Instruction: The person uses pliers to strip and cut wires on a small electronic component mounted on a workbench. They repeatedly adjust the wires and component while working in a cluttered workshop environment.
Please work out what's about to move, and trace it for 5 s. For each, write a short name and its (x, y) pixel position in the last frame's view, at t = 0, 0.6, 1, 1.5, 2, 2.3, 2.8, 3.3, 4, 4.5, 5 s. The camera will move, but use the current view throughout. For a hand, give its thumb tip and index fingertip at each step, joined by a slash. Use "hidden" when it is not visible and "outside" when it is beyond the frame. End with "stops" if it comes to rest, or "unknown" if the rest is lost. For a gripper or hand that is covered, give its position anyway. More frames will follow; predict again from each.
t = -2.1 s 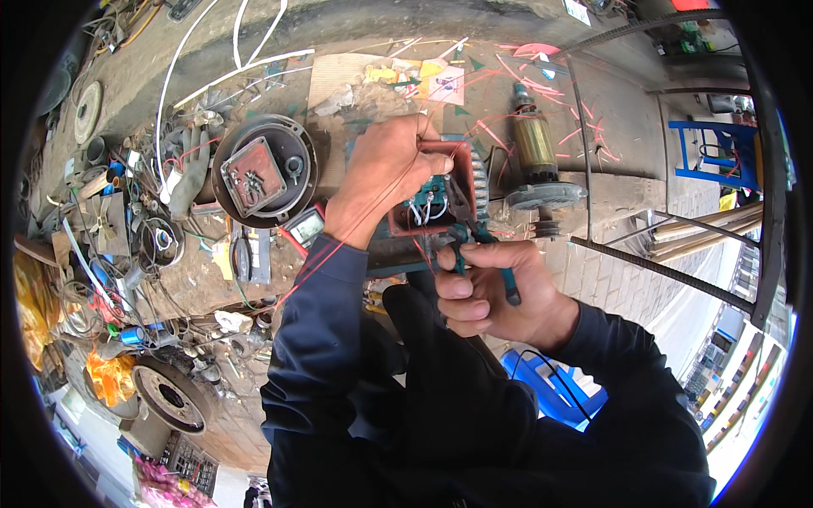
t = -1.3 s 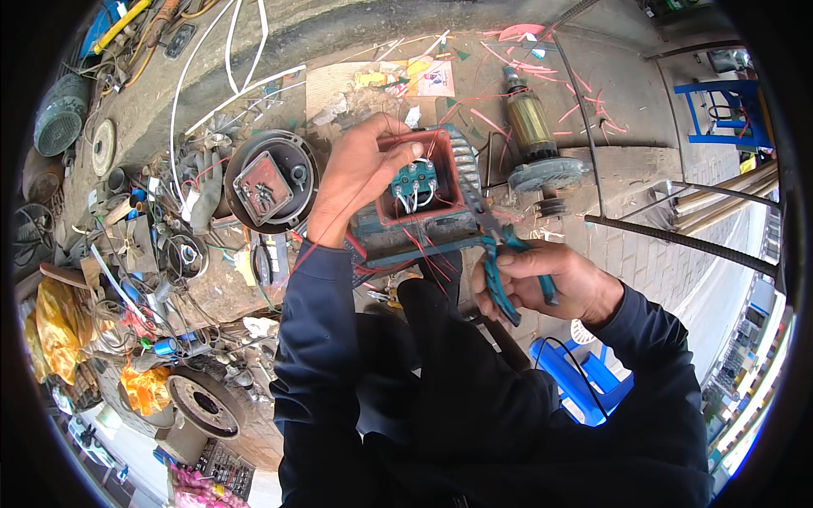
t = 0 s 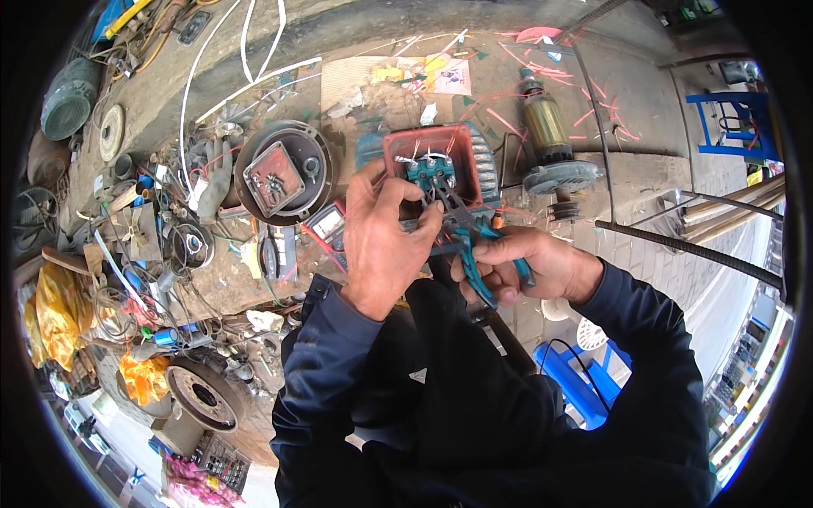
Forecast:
teal-handled pliers: (467, 230) (466, 238) (463, 239) (473, 230) (453, 237) (448, 235) (487, 243) (487, 229) (493, 220) (485, 225) (468, 231)
left hand: (428, 206)/(413, 195) (412, 215)/(414, 193) (414, 218)/(417, 198) (416, 215)/(420, 198) (416, 212)/(421, 197) (413, 212)/(418, 195) (414, 201)/(417, 189) (436, 217)/(436, 199) (438, 218)/(440, 199) (440, 218)/(441, 199) (428, 223)/(437, 201)
right hand: (475, 246)/(456, 273) (471, 261)/(451, 284) (470, 259)/(456, 285) (475, 238)/(463, 272) (451, 253)/(443, 278) (444, 252)/(427, 279) (488, 263)/(469, 291) (494, 247)/(476, 277) (504, 218)/(491, 254) (490, 234)/(485, 267) (459, 245)/(450, 264)

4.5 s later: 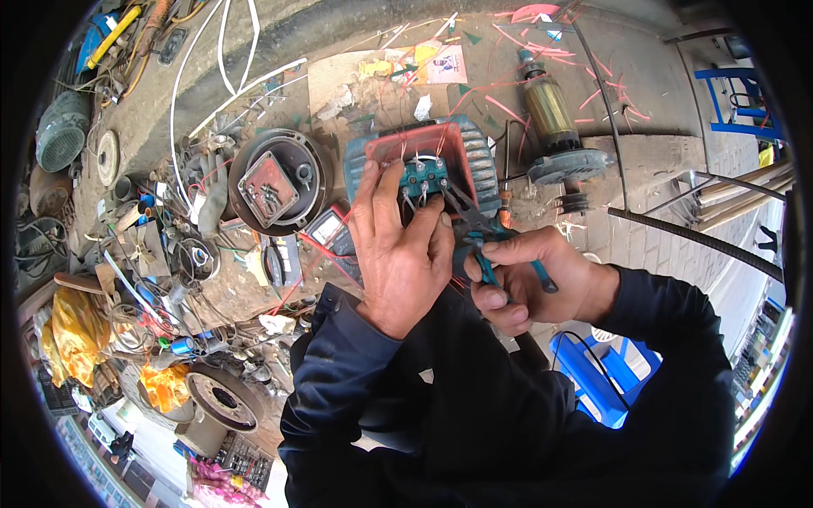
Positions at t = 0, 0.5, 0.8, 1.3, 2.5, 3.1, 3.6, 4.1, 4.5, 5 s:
teal-handled pliers: (483, 231) (482, 242) (481, 242) (463, 270) (408, 251) (404, 251) (407, 250) (364, 273) (407, 275) (541, 249)
left hand: (438, 222)/(437, 201) (425, 227)/(433, 204) (407, 218)/(410, 203) (405, 215)/(365, 185) (403, 217)/(372, 186) (403, 218)/(373, 187) (403, 217)/(372, 186) (401, 216)/(373, 183) (395, 211)/(372, 178) (408, 143)/(394, 124)
right hand: (489, 240)/(485, 276) (454, 255)/(445, 277) (440, 250)/(424, 276) (472, 285)/(461, 307) (455, 264)/(438, 289) (448, 265)/(431, 291) (450, 254)/(432, 277) (420, 287)/(417, 293) (439, 282)/(417, 303) (529, 262)/(529, 265)

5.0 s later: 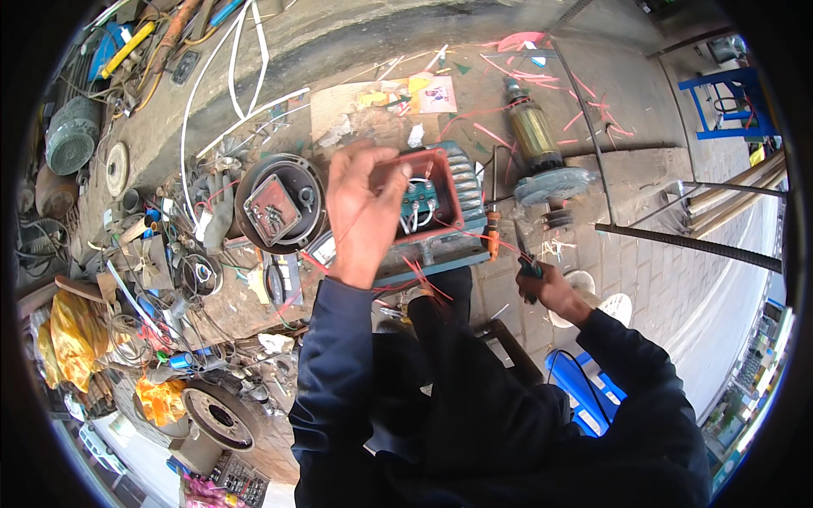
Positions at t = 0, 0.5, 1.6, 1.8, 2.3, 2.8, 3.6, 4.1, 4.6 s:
teal-handled pliers: (527, 263) (522, 234) (518, 223) stops
left hand: (401, 167)/(389, 151) (394, 151)/(364, 120) (449, 143)/(440, 119) (454, 127)/(446, 124) (317, 34)/(317, 48) (301, 119)/(301, 110) (252, 244)/(265, 246) (309, 235)/(305, 244) (337, 209)/(332, 209)
right hand: (518, 278)/(519, 282) (512, 247)/(527, 241) (546, 281)/(554, 263) (555, 296)/(558, 283) (533, 297)/(534, 290) (511, 278)/(514, 273) (469, 344)/(476, 339) (426, 288)/(433, 281) (416, 266)/(424, 258)

